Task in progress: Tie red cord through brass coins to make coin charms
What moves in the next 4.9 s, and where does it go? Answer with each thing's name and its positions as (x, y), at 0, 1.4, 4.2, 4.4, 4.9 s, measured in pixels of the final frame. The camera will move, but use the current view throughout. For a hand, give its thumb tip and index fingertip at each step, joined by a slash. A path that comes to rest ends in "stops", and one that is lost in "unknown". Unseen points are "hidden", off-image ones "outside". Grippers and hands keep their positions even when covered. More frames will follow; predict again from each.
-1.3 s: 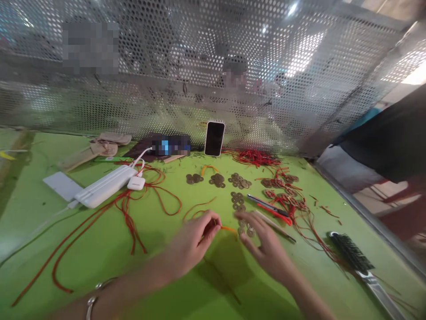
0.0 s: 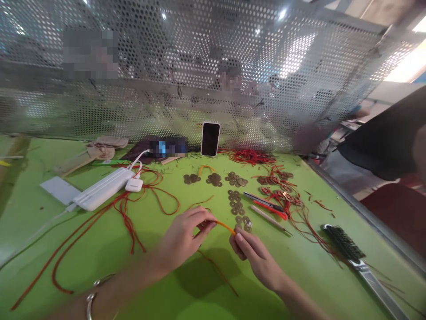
short orange cord: (225, 227) (224, 226) (213, 233) (221, 224) (215, 193)
left hand: (213, 224)/(218, 225) (223, 242)/(216, 241) (169, 169)/(176, 165) (202, 229)/(212, 224) (193, 201)/(201, 200)
right hand: (235, 234)/(237, 255) (238, 227)/(233, 230) (225, 237)/(221, 237) (233, 228)/(229, 228) (240, 233)/(235, 231)

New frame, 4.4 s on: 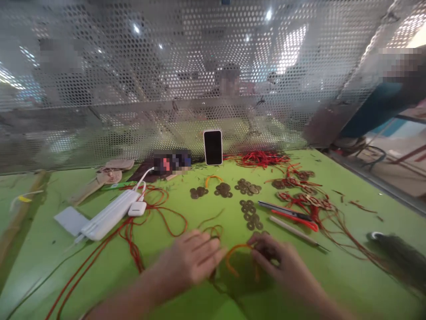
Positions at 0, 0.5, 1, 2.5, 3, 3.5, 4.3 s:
short orange cord: (236, 248) (224, 209) (170, 201) stops
red cord with strung coins: (214, 231) (214, 231) (211, 246) (261, 267) (258, 263) (264, 303) (258, 296)
left hand: (214, 256)/(225, 248) (200, 222)/(210, 219) (201, 244)/(208, 236) (165, 243)/(165, 245) (155, 237)/(154, 244) (169, 251)/(172, 248) (238, 296)/(242, 292)
right hand: (252, 252)/(247, 250) (262, 259)/(255, 255) (250, 298)/(249, 307) (351, 231)/(351, 233) unknown

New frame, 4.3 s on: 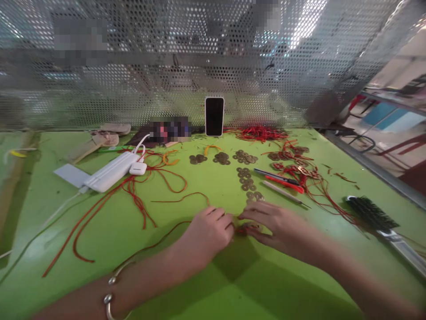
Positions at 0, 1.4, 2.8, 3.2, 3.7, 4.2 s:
red cord with strung coins: (245, 229) (237, 229) (216, 240) (219, 243) (212, 245) (214, 246)
left hand: (228, 232)/(231, 230) (243, 243)/(243, 230) (213, 249)/(220, 239) (216, 250)/(218, 243) (219, 253)/(219, 236) (205, 253)/(211, 242)
right hand: (248, 229)/(239, 222) (246, 227)/(243, 238) (231, 237)/(227, 238) (234, 237)/(233, 242) (258, 236)/(255, 239) (237, 249)/(231, 238)

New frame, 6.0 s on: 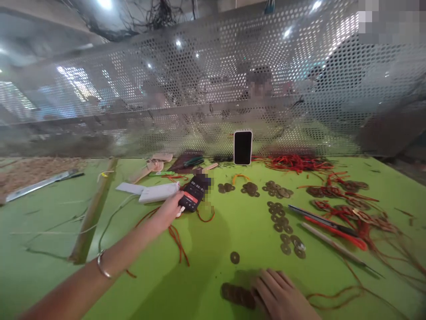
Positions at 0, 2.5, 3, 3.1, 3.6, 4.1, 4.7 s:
red cord with strung coins: (238, 295) (238, 295) (238, 295) (238, 295) (253, 302) (247, 302) (250, 300)
left hand: (186, 191)/(189, 188) (188, 192)/(196, 185) (191, 194)/(198, 188) (201, 211)/(209, 202) (237, 319)/(251, 299) outside/(249, 299) (250, 309)/(258, 287)

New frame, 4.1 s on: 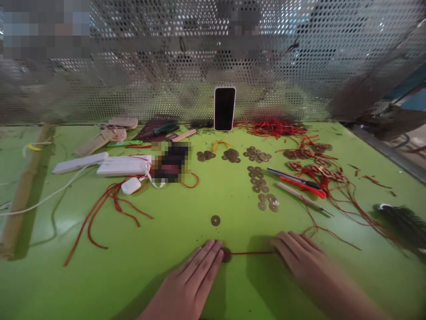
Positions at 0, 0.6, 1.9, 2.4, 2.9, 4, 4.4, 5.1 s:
red cord with strung coins: (225, 255) (227, 254) (205, 245) stops
left hand: (220, 301)/(228, 256) (228, 263)/(236, 244) (234, 114)/(214, 104) (230, 112)/(212, 100) (251, 119)/(243, 110) (231, 187)/(241, 194) (226, 182)/(234, 188) (230, 195)/(244, 196)
right hand: (285, 251)/(272, 246) (311, 248)/(301, 242) unknown

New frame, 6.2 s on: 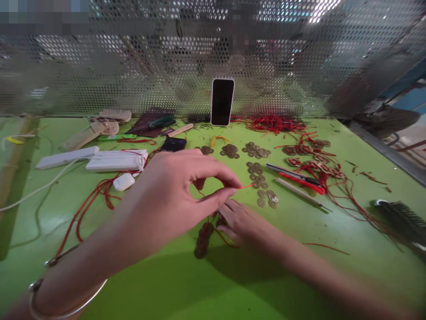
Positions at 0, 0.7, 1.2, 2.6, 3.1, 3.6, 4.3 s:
single brass coin: (221, 221) (239, 181) (237, 185) (245, 218) (235, 222) (235, 216) (234, 212)
left hand: (229, 189)/(238, 190) (224, 192)/(226, 198) (226, 189)/(229, 195) (242, 226)/(243, 213) (236, 230)/(235, 219) (236, 224)/(235, 215) (238, 219)/(237, 209)
right hand: (219, 227)/(214, 220) (241, 182)/(236, 174) (240, 185)/(235, 174) (307, 202)/(300, 188) (334, 232)/(322, 217) unknown

